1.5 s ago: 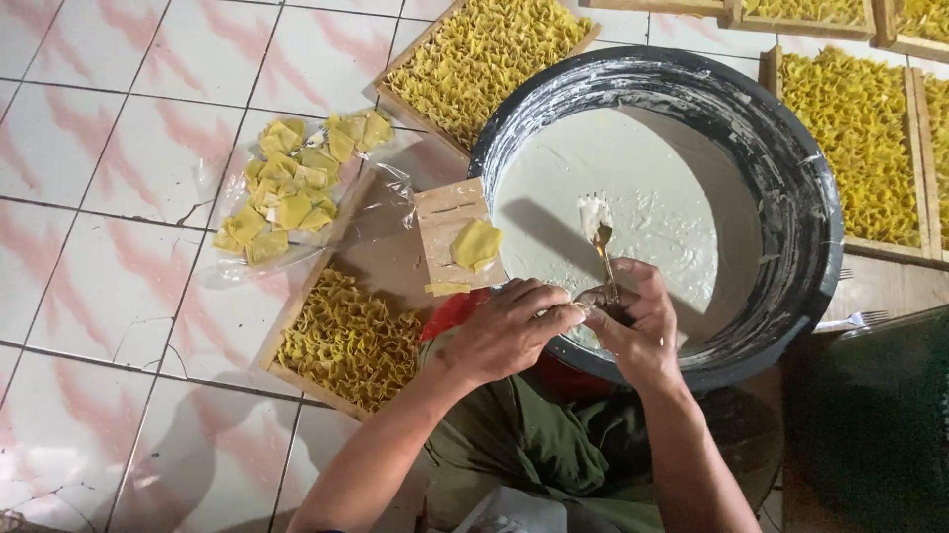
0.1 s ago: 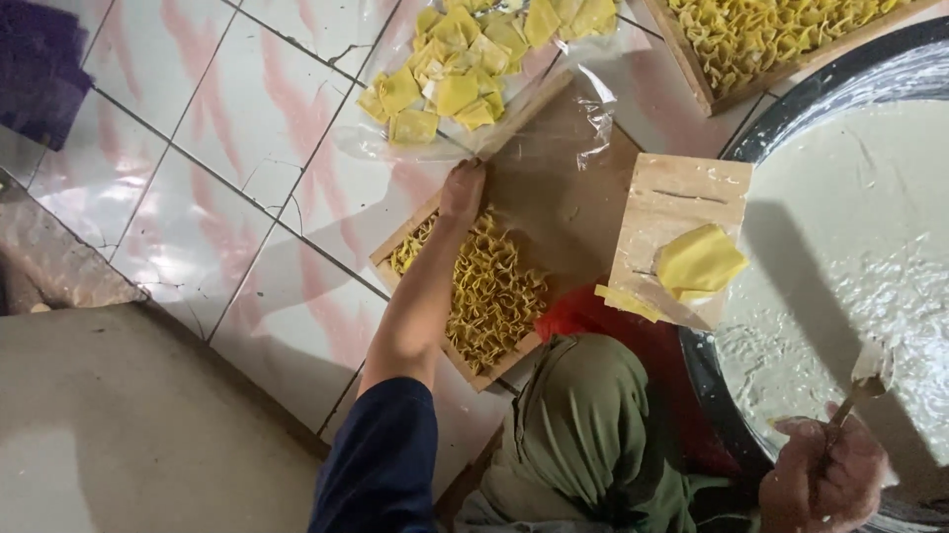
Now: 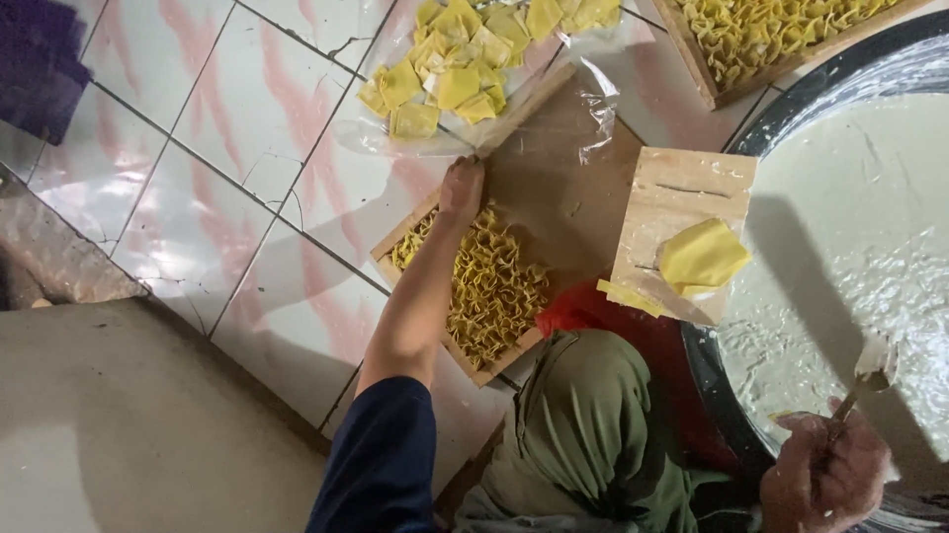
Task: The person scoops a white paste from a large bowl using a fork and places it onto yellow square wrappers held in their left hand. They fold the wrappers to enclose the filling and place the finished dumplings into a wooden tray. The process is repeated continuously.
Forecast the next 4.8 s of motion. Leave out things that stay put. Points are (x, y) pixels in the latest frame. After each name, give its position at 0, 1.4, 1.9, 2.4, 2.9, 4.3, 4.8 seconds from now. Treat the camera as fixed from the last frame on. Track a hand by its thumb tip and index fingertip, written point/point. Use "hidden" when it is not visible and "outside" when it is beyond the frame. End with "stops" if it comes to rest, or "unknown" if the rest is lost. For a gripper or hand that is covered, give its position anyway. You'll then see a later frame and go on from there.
gold metal fork: (863, 385) (807, 299) (850, 315) (860, 316) (853, 272) (859, 264) (852, 264)
yellow square wrapper: (703, 256) (703, 256) (703, 256) (718, 257) (722, 291) (709, 295) (697, 269)
wooden tray partly filled with dumplings: (515, 225) (500, 239) (475, 283) stops
left hand: (472, 177)/(478, 176) (416, 319)/(387, 303) (430, 301)/(420, 282) (685, 278)/(690, 276) (679, 252)/(671, 246) (684, 277)/(692, 267) (695, 243)/(711, 229)
right hand: (816, 430)/(833, 411) (781, 351)/(785, 335) (805, 364)/(807, 364) (816, 366)/(809, 352) (760, 329)/(765, 320) (750, 299)/(760, 289) (762, 309)/(768, 298)

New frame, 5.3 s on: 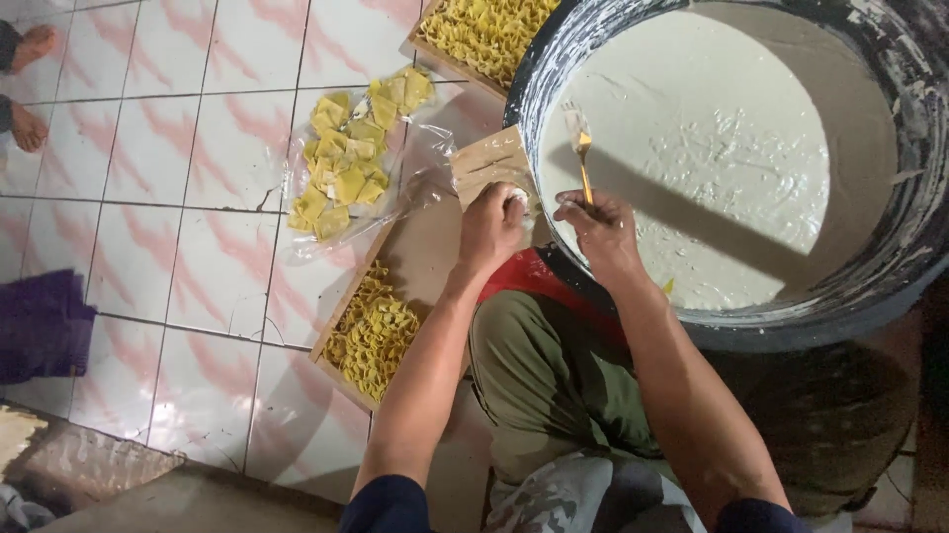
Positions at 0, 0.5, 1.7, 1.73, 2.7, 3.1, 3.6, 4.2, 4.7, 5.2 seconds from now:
gold metal fork: (583, 151) (550, 155) (549, 154) (546, 154) (544, 151) (545, 149) (544, 155) (667, 263) (673, 278) (673, 237)
yellow square wrapper: hidden hidden hidden hidden hidden (502, 212) (447, 220) (521, 206) (545, 209) (606, 210)
left hand: (522, 203)/(520, 204) (525, 216)/(529, 209) (509, 217)/(515, 216) (510, 218)/(516, 217) (519, 205)/(516, 204) (488, 208)/(491, 210) (421, 220)/(428, 223) (501, 205)/(498, 201) (528, 197)/(525, 199) (587, 193)/(604, 198)
right hand: (557, 206)/(559, 198) (531, 212)/(535, 216) (539, 213)/(540, 213) (538, 208)/(539, 211) (533, 197)/(530, 217) (548, 190)/(546, 206) (552, 194)/(556, 207) (720, 271)/(683, 270) (711, 293)/(705, 300) (702, 282)/(696, 257)

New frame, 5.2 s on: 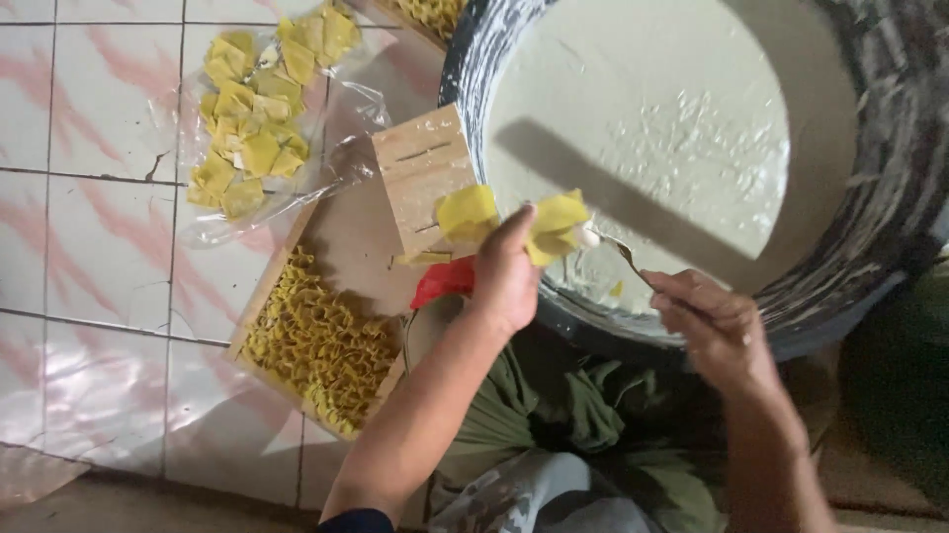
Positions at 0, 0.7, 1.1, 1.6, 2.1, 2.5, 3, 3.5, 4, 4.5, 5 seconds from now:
gold metal fork: (626, 255) (704, 241) (724, 237) (764, 265) (773, 274) (624, 224) (625, 220) (626, 216) (626, 213) (639, 204) (637, 207)
yellow square wrapper: (555, 225) (588, 224) (623, 274) (654, 286) (630, 295) (485, 286) (351, 277) (331, 302) hidden hidden hidden
left hand: (534, 206)/(553, 208) (556, 196)/(574, 209) (613, 250)/(623, 253) (619, 301)/(627, 285) (618, 305)/(618, 299) (564, 310)/(597, 282) (349, 290)/(369, 284) (308, 289)/(306, 262) (346, 255)/(342, 239) (495, 229)/(492, 227) (497, 223)/(495, 223)
right hand: (654, 308)/(648, 279) (697, 299)/(702, 280) (654, 276)/(663, 267) (683, 288)/(689, 277) (639, 300)/(679, 262) (587, 301)/(625, 281) (617, 246)/(622, 253) (636, 257)/(635, 269) (602, 258)/(608, 266) (612, 261)/(627, 244) (613, 264)/(627, 238)

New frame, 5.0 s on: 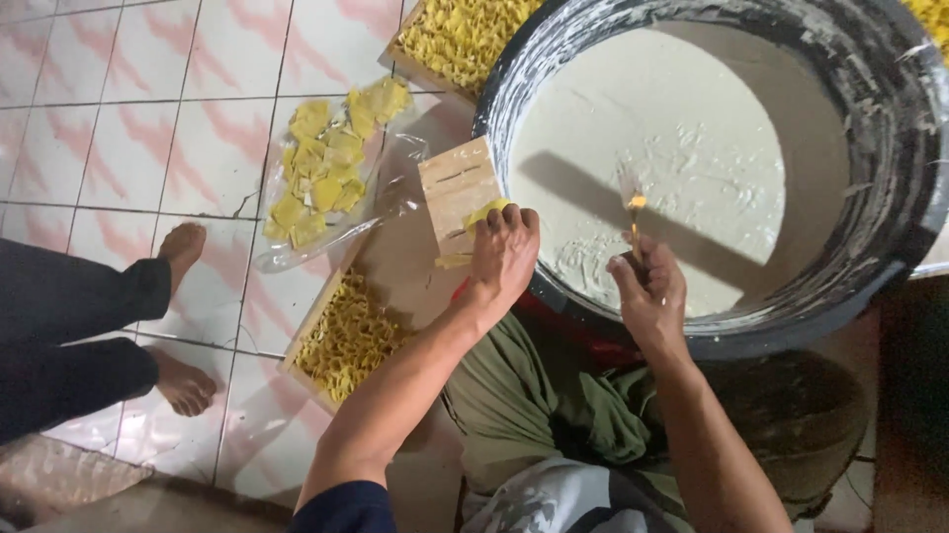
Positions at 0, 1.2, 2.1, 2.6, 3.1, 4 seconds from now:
gold metal fork: (636, 210) (636, 211) (624, 295) (614, 246) (623, 258) (689, 216)
yellow square wrapper: (486, 213) (492, 228) (507, 215) (560, 227) (588, 213) (619, 250)
left hand: (518, 230)/(517, 231) (471, 201)/(472, 205) (485, 194)/(490, 202) (532, 211)/(544, 216) (555, 197)/(571, 198) (600, 271)/(600, 251)
right hand: (619, 261)/(630, 238) (639, 251)/(633, 237) (647, 315)/(638, 306) (640, 291)/(635, 266) (658, 294)/(649, 277) (647, 265)/(664, 241)

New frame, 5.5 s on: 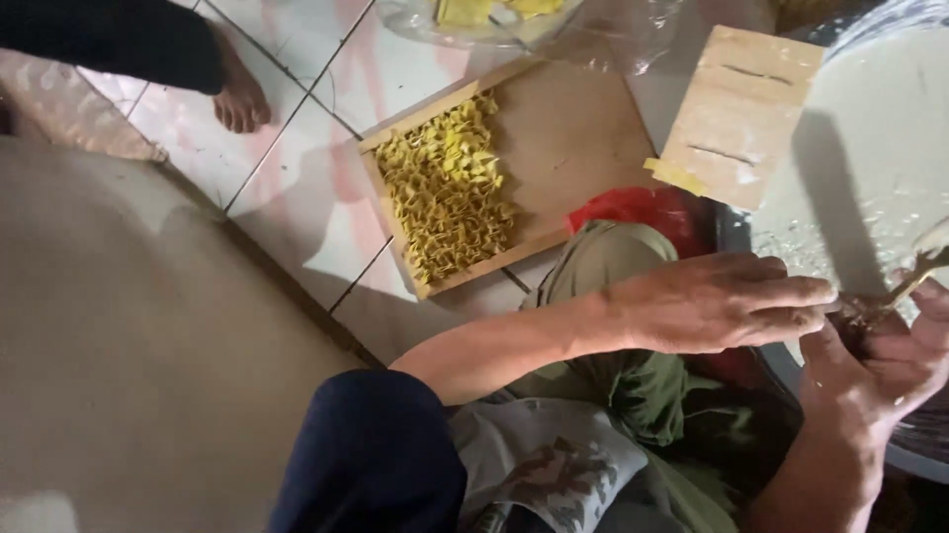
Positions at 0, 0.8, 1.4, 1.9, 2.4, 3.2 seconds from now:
gold metal fork: (919, 271) (859, 268) (900, 271) (937, 268) (939, 267) (919, 273)
left hand: (752, 298)/(817, 321) (505, 155)/(510, 154) (538, 149)/(552, 131) (636, 160)/(651, 138) (651, 175)/(658, 163) (590, 244)/(592, 237)
right hand: (804, 315)/(904, 280) (815, 316)/(844, 304) (851, 308)/(857, 283) (879, 304)/(871, 298) (880, 313)/(881, 291) (876, 322)/(869, 301)

